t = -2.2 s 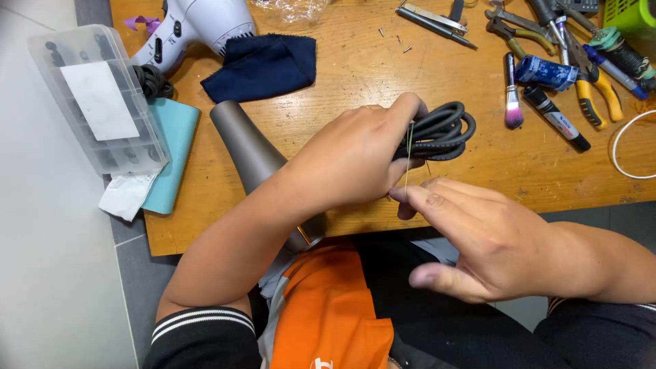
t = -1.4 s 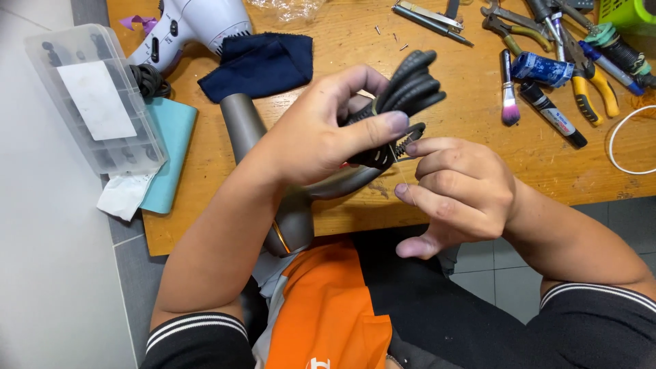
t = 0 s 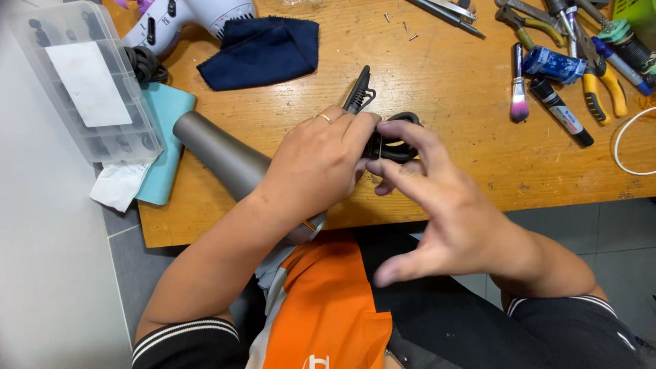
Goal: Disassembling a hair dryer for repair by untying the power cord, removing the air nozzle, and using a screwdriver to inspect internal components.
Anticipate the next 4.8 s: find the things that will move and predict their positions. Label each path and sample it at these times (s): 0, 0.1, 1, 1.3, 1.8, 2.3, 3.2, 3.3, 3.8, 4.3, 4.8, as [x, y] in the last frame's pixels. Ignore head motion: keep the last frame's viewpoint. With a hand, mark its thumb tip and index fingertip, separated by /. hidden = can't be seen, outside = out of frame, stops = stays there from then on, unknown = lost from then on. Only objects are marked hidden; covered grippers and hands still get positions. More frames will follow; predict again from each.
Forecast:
coiled black power cord: [390, 141] [390, 125] [377, 115] [377, 119] [370, 106] [378, 109] [403, 106] [403, 109] [416, 110] [435, 110] [432, 116]
thin rubber band: [380, 150] [369, 141] [359, 123] [364, 131] [352, 118] [360, 117] [393, 126] [395, 132] [407, 124] [428, 118] [432, 125]
left hand: [368, 158]/[365, 132] [358, 159]/[372, 105] [366, 144]/[372, 102] [369, 147]/[376, 102] [375, 136]/[374, 95] [367, 135]/[374, 93] [396, 141]/[389, 116] [395, 145]/[390, 119] [409, 155]/[395, 116] [416, 179]/[408, 107] [428, 186]/[415, 121]
right hand: [378, 282]/[367, 164] [338, 268]/[365, 171] [397, 147]/[386, 129] [398, 188]/[386, 170] [389, 152]/[395, 134] [397, 142]/[393, 126] [406, 144]/[414, 111] [408, 139]/[416, 113] [430, 121]/[424, 106] [463, 108]/[434, 84] [461, 109]/[427, 84]

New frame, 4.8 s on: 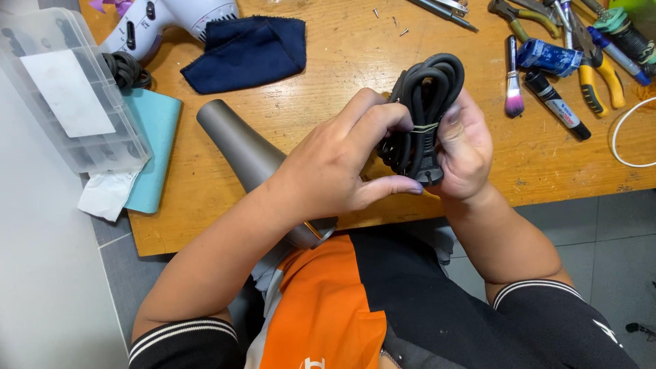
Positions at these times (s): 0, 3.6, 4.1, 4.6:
gray hair dryer: [261, 169] [261, 169] [261, 169] [297, 193]
coiled black power cord: [423, 118] [528, 97] [468, 132] [471, 115]
thin rubber band: [423, 127] [494, 98] [471, 123] [451, 144]
gold trim strip: [313, 230] [313, 230] [313, 230] [314, 212]
right hand: [452, 110]/[418, 83] [489, 115]/[520, 85] [423, 169]/[444, 137] [356, 183]/[349, 147]

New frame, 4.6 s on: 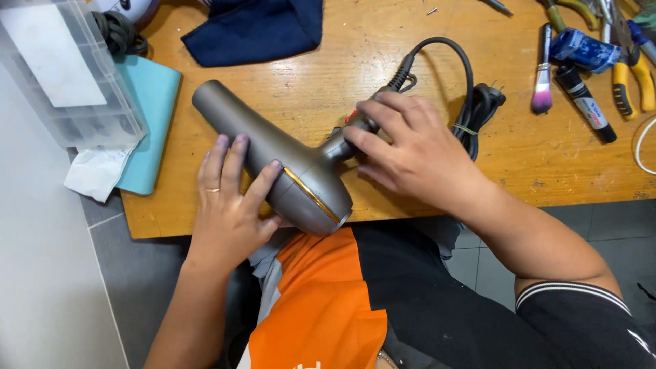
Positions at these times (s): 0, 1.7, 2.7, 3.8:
gray hair dryer: [295, 172] [328, 59] [318, 80] [317, 74]
gold trim strip: hidden [401, 73] [352, 42] [348, 48]
left hand: [288, 209]/[278, 165] [347, 145]/[309, 9] [320, 89]/[322, 57] [332, 112]/[300, 27]
right hand: [358, 166]/[353, 126] [335, 87]/outside [376, 73]/outside [347, 90]/outside

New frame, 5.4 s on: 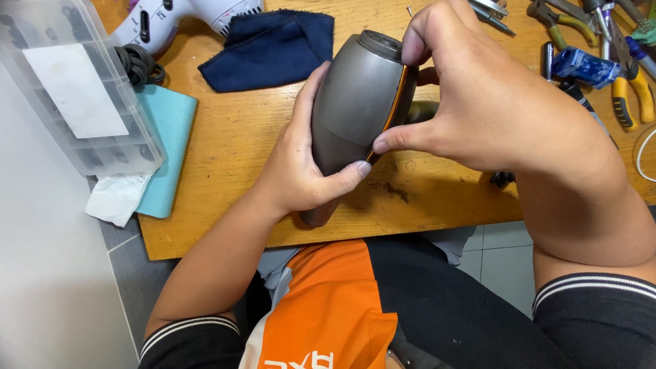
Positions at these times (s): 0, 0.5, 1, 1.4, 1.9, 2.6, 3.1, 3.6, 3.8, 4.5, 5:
gray hair dryer: [359, 118] [360, 120] [344, 115] [356, 127] [379, 141] [400, 172] [398, 172] [363, 126] [356, 131] [358, 140] [352, 134]
gold trim strip: [395, 103] [398, 106] [377, 88] [395, 102] [435, 150] hidden hidden [401, 111] [390, 103] [394, 108] [386, 92]
left hand: [365, 166]/[325, 64] [366, 169]/[327, 65] [346, 141]/[320, 62] [359, 165]/[329, 73] [367, 207]/[332, 100] [371, 229]/[359, 136] [375, 224]/[362, 132] [370, 180]/[317, 72] [367, 172]/[317, 75] [370, 178]/[324, 81] [363, 170]/[319, 79]
right hand: [377, 151]/[412, 64] [383, 154]/[417, 66] [361, 136]/[385, 77] [381, 138]/[413, 50] [407, 186]/[459, 125] [439, 221]/[476, 190] [440, 219]/[480, 188] [383, 176]/[424, 129] [382, 160]/[413, 111] [388, 159]/[413, 60] [382, 144]/[403, 56]

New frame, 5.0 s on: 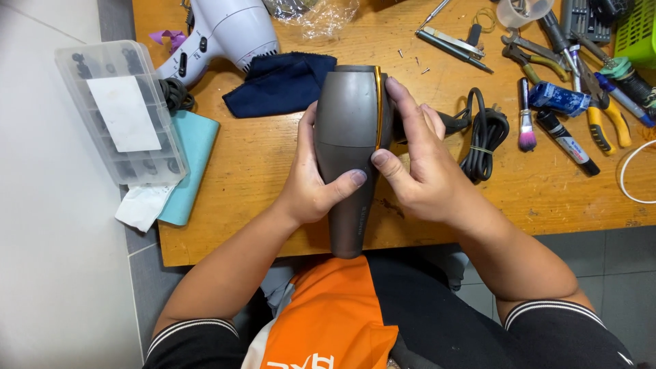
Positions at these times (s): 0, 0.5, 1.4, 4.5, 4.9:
gray hair dryer: [352, 146] [353, 147] [347, 143] [355, 137] [380, 187]
gold trim strip: [379, 111] [384, 114] [453, 57] [454, 69] [454, 69]
left hand: [361, 175]/[325, 102] [360, 176]/[328, 100] [346, 160]/[326, 99] [363, 184]/[327, 86] [355, 198]/[378, 160]
right hand: [377, 154]/[393, 83] [382, 121]/[378, 69] [479, 38]/[487, 37] [611, 274]/[598, 242] [418, 244]/[429, 142]

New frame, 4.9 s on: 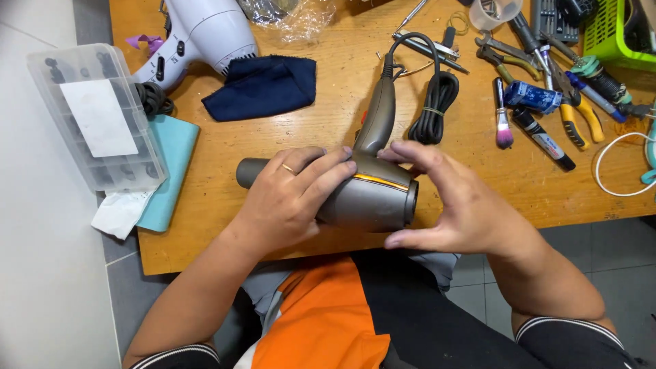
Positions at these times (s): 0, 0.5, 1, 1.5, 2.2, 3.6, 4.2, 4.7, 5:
gray hair dryer: [354, 190] [362, 190] [386, 204] [378, 124] [378, 126] [358, 173] [365, 177] [363, 183] [366, 187]
gold trim strip: [379, 181] [388, 193] hidden hidden hidden [383, 172] [368, 110] [357, 62] [357, 62]
left hand: [330, 201]/[349, 163] [369, 241]/[377, 185] [379, 237]/[434, 190] [375, 229]/[433, 187] [378, 231]/[430, 194] [341, 212]/[350, 145] [356, 217]/[348, 147] [344, 203]/[350, 150] [348, 214]/[347, 148]
right hand: [391, 245]/[396, 144] [392, 247]/[422, 193] [399, 236]/[428, 182] [398, 229]/[428, 177] [395, 231]/[426, 179] [411, 186]/[412, 173] unknown

